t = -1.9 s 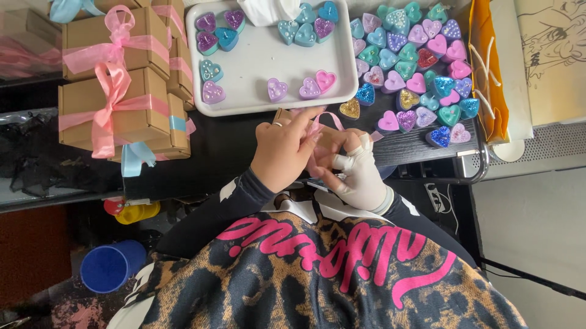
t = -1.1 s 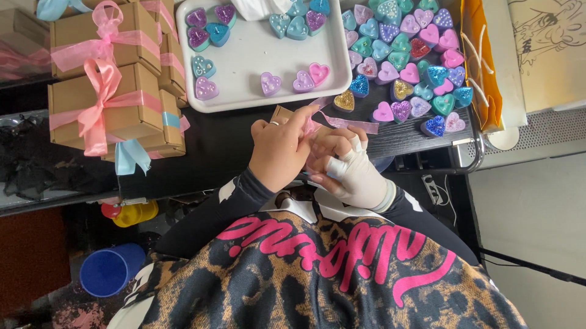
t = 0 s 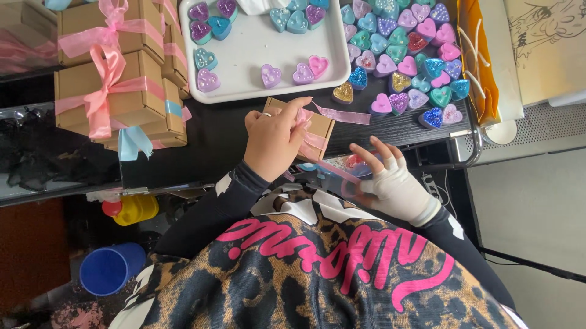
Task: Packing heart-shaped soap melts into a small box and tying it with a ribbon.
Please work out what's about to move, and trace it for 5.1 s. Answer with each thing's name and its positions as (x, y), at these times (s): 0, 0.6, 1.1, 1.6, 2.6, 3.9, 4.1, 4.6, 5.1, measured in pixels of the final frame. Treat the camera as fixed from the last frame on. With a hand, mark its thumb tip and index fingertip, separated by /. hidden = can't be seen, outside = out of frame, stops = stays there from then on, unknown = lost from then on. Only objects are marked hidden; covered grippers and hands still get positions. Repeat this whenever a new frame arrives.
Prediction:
small brown cardboard box: (302, 131) (302, 138) (292, 137) (295, 136) (305, 143) stops
sheer pink ribbon: (303, 128) (301, 148) (293, 140) (299, 142) (300, 146) (291, 143) (293, 140) (298, 140) (300, 145)
left hand: (304, 125)/(310, 101) (321, 139)/(342, 117) (297, 139)/(281, 96) (282, 150)/(266, 160) (266, 136)/(247, 148) (258, 148)/(270, 152) (280, 144)/(291, 135) (295, 149)/(300, 128) (296, 152)/(302, 129)
right hand: (358, 201)/(352, 186) (340, 172)/(342, 150) (305, 148)/(314, 124) (308, 151)/(324, 122) (316, 156)/(326, 154) (320, 161)/(305, 152) (314, 158)/(310, 154) (310, 155)/(310, 153) (313, 158)/(336, 156)

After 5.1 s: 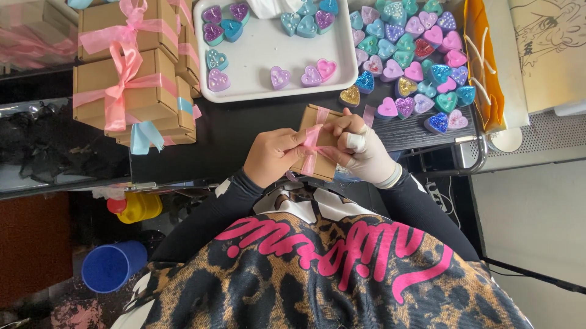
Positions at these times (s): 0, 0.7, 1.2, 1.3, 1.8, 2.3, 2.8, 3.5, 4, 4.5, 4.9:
sheer pink ribbon: (311, 143) (314, 150) (317, 149) (315, 146) (303, 148) (309, 153) (313, 151) (316, 158) (320, 152) (314, 151) (311, 151)
left hand: (307, 150)/(314, 127) (310, 155)/(315, 140) (310, 163)/(308, 87) (310, 162)/(304, 85) (306, 155)/(321, 139) (313, 154)/(315, 145) (311, 153)/(318, 129) (317, 161)/(323, 119) (318, 154)/(312, 117) (314, 156)/(315, 130) (309, 157)/(311, 129)
right hand: (324, 157)/(347, 155) (333, 143)/(339, 144) (338, 121)/(331, 129) (324, 120)/(315, 125) (296, 173)/(298, 162) (317, 165)/(319, 153) (321, 159)/(331, 149) (324, 159)/(326, 149) (315, 155)/(327, 144) (316, 157)/(327, 146) (321, 156)/(326, 148)

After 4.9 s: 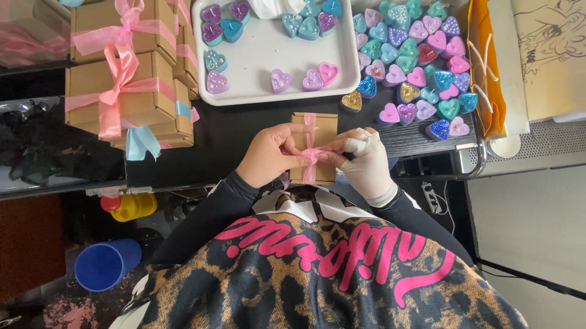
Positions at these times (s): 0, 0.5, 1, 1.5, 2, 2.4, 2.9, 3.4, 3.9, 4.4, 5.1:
small brown cardboard box: (313, 148) (310, 148) (305, 137) (303, 134) (306, 136) (310, 140) (316, 140) (320, 141) (332, 141) (332, 151) (218, 184)
sheer pink ribbon: (311, 155) (309, 152) (302, 144) (300, 142) (305, 144) (311, 147) (316, 148) (319, 149) (335, 147) (332, 154) (217, 191)
left hand: (310, 161)/(312, 133) (299, 151)/(295, 127) (278, 140)/(267, 125) (280, 141)/(279, 130) (283, 143)/(280, 139) (280, 146)/(279, 145) (291, 150)/(287, 145) (298, 132)/(291, 106) (303, 147)/(295, 121) (313, 175)/(338, 122) (222, 204)/(201, 168)
right hand: (321, 160)/(326, 152) (338, 151)/(341, 146) (345, 146)/(349, 142) (336, 154)/(341, 133) (341, 148)/(347, 147) (350, 149)/(355, 151) (356, 146)/(352, 141) (321, 186)/(370, 144) (345, 195)/(392, 139) (343, 187)/(374, 136) (333, 164)/(328, 128)

